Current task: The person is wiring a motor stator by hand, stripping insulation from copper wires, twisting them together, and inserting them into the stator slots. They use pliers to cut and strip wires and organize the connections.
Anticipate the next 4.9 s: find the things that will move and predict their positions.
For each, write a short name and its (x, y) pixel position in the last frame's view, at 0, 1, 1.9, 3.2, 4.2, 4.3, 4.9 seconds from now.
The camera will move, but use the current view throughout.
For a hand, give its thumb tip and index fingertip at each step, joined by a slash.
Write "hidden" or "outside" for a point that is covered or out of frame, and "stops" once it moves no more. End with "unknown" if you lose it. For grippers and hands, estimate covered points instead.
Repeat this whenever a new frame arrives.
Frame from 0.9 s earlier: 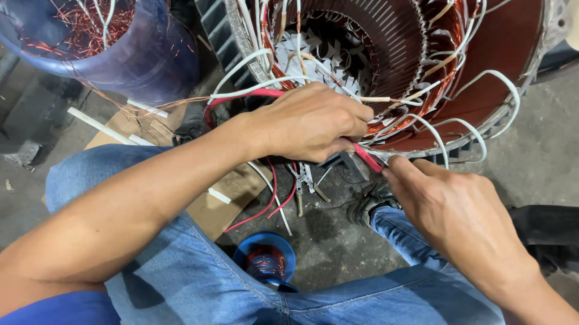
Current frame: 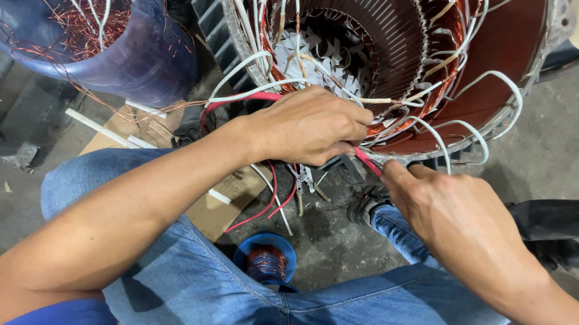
dark metal utility knife: (381, 169) (383, 171) (383, 173) (399, 186) (389, 175) stops
right hand: (392, 187)/(405, 186) (388, 188)/(395, 179) (394, 196)/(400, 186) (408, 206)/(411, 189) (395, 190)/(402, 184) (394, 189)/(402, 184) (392, 194)/(400, 185)

